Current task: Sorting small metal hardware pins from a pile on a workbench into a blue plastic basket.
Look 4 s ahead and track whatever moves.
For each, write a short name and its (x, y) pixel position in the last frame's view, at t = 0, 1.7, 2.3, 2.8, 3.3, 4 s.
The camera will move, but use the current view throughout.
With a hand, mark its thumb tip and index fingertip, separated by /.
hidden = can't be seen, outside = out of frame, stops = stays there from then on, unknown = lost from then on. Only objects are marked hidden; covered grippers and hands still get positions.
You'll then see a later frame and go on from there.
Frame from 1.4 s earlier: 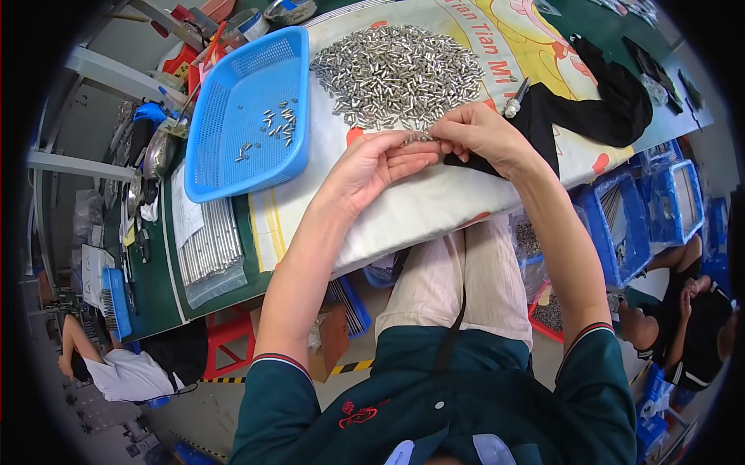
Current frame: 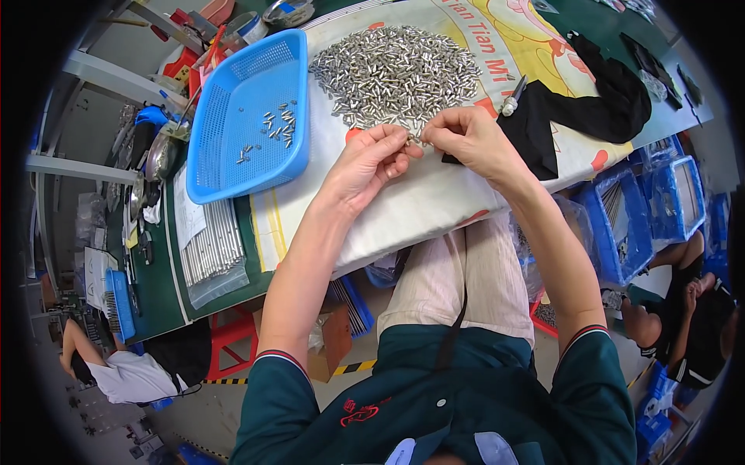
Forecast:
small blade tool with taped handle: (513, 98) (513, 98) (570, 79) (596, 127) (568, 153) (552, 150)
small bunch of metal pins: (416, 139) hidden hidden (490, 151) stops
left hand: (398, 135)/(405, 141) (399, 135)/(400, 130) (392, 135)/(391, 131) (482, 151)/(479, 147) stops
right hand: (422, 139)/(421, 146) (464, 124)/(461, 120) (574, 65)/(566, 56) (567, 94)/(548, 114) (575, 100)/(550, 131) (577, 98)/(551, 129)

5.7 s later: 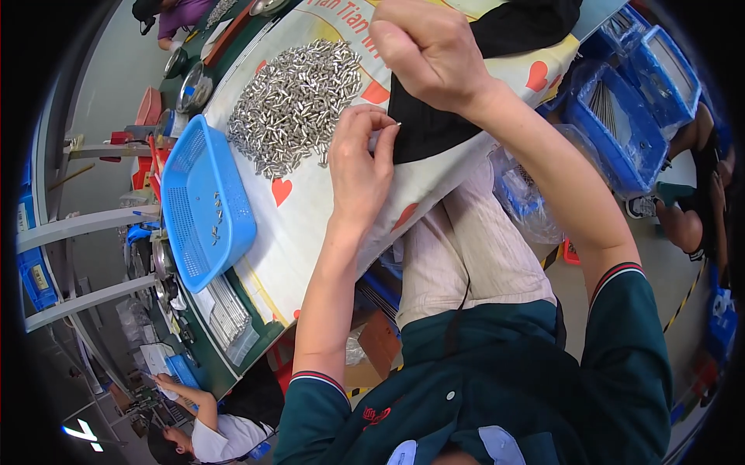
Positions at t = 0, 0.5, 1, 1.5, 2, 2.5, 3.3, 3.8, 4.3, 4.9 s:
small blade tool with taped handle: (428, 58) (436, 31) (408, 53) stops
small bunch of metal pins: (398, 124) (297, 145) hidden hidden hidden hidden hidden hidden hidden hidden
left hand: (388, 128)/(384, 126) (289, 151)/(292, 131) (311, 158)/(309, 154) (327, 159)/(323, 155) (319, 168)/(317, 161) (313, 166)/(313, 158) (308, 149)/(307, 137) (316, 151)/(324, 139) (309, 149)/(327, 146) (306, 151)/(326, 146)
right hand: (385, 21)/(403, 42) (379, 76)/(378, 71) (362, 129)/(364, 127) (353, 162)/(351, 157) (342, 158)/(344, 151) (340, 153)/(338, 152) (321, 146)/(317, 138) (327, 147)/(337, 142) (324, 141)/(339, 147) (322, 139)/(337, 148)

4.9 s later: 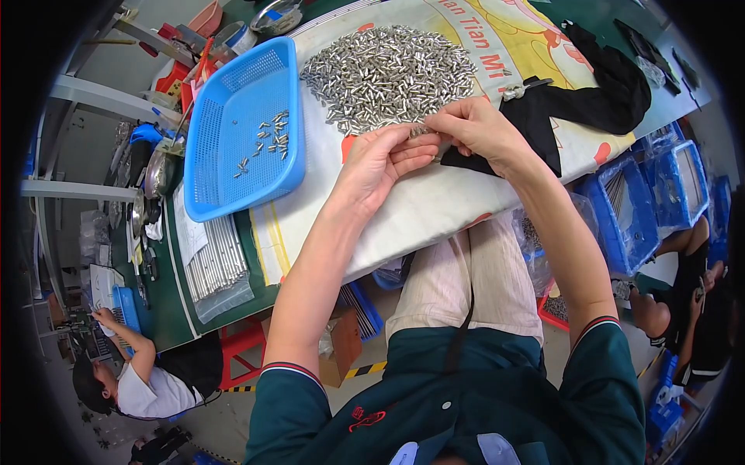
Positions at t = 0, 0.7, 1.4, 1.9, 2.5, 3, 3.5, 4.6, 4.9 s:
small blade tool with taped handle: (519, 90) (519, 90) (519, 90) (575, 68) (539, 156) (536, 155) (534, 157) (535, 155) (545, 130)
small bunch of metal pins: (419, 130) (420, 131) (417, 135) (454, 145) (491, 158) stops
left hand: (402, 124)/(419, 129) (405, 125)/(414, 133) (409, 133)/(414, 140) (492, 156)/(485, 153) (483, 159)/(481, 152) (485, 160)/(482, 156) (484, 160)/(482, 155) (484, 161)/(482, 158) (485, 163)/(482, 163)
right hand: (423, 122)/(427, 136) (423, 129)/(424, 139) (473, 99)/(471, 91) (577, 58)/(571, 58) (560, 103)/(563, 146) (572, 101)/(566, 146) (571, 101)/(564, 146) (553, 91)/(556, 145) (541, 92)/(545, 144)

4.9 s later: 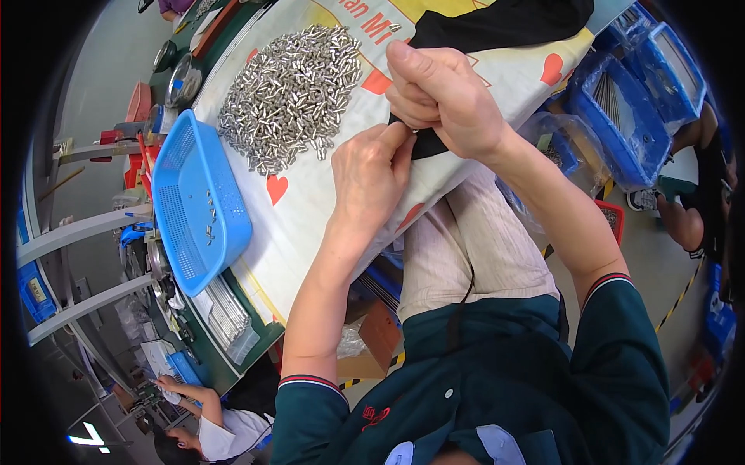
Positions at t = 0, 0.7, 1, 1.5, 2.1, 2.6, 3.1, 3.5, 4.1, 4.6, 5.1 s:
small blade tool with taped handle: (435, 82) (454, 18) (459, 1) (446, 34) stops
small bunch of metal pins: (413, 131) (412, 131) (224, 170) hidden hidden hidden hidden hidden hidden hidden hidden
left hand: (405, 140)/(402, 142) (399, 138)/(394, 138) (224, 180)/(217, 178) (288, 165)/(285, 163) (318, 157)/(315, 154) (314, 145)/(312, 142) (301, 188)/(298, 185) (294, 186)/(294, 186) (275, 140)/(272, 132) (275, 141)/(267, 128) (277, 141)/(282, 128)
right hand: (390, 45)/(439, 101) (411, 22)/(410, 27) (415, 33)/(415, 33) (346, 157)/(348, 153) (334, 134)/(341, 130) (336, 134)/(335, 130) (326, 145)/(325, 143) (325, 148)/(327, 145) (287, 135)/(279, 126) (286, 134)/(279, 128) (292, 135)/(292, 128)

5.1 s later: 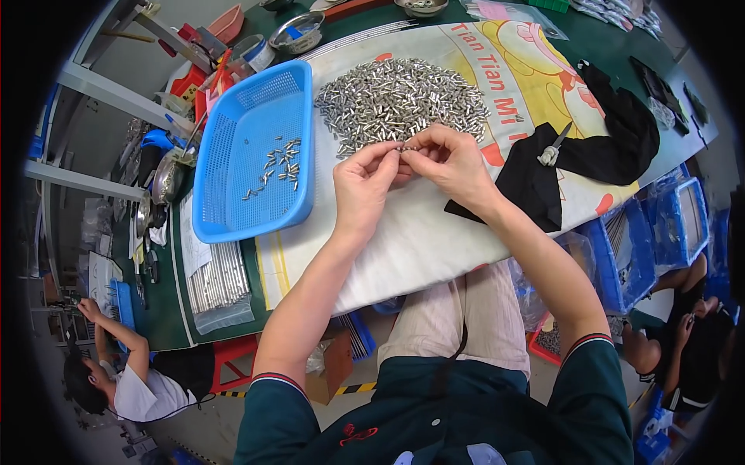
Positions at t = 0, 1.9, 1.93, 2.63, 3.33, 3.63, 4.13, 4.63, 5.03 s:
small bunch of metal pins: (403, 149) (405, 161) (405, 161) (406, 160) (401, 164) (404, 167) (403, 162) stops
left hand: (391, 153)/(399, 144) (387, 157)/(401, 161) (387, 158)/(402, 161) (386, 156)/(404, 158) (387, 160)/(404, 162) (390, 159)/(412, 157) (389, 155)/(404, 156) (395, 158)/(405, 164) (397, 160)/(405, 167)
right hand: (404, 156)/(406, 149) (415, 154)/(416, 159) (416, 154)/(417, 159) (418, 154)/(413, 156) (416, 166)/(412, 158) (410, 173)/(406, 162) (412, 156)/(411, 153) stops

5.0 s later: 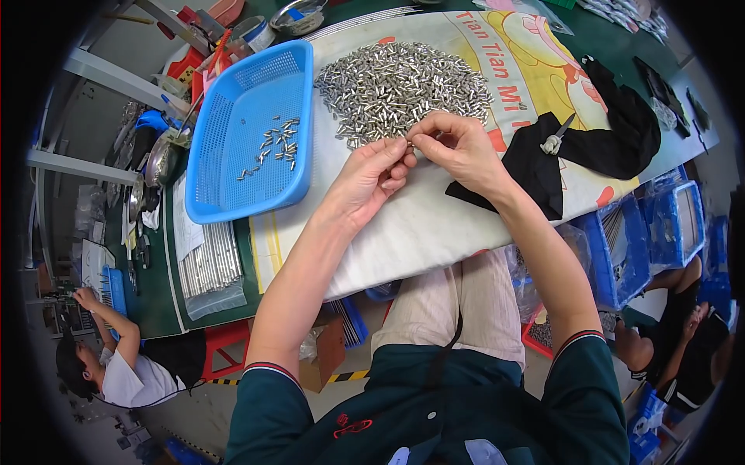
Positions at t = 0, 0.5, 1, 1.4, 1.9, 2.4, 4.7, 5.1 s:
small bunch of metal pins: (410, 144) (407, 142) (411, 143) (396, 168) (383, 160) hidden hidden hidden
left hand: (398, 140)/(407, 148) (397, 141)/(405, 150) (400, 139)/(408, 148) (396, 143)/(409, 143) (380, 137)/(397, 133) (370, 132)/(392, 129) unknown
right hand: (412, 139)/(407, 139) (412, 140)/(406, 140) (413, 142)/(409, 140) (495, 114)/(496, 115) (447, 128)/(444, 124) (443, 144)/(437, 137) (363, 329)/(330, 331) (384, 324)/(342, 324)

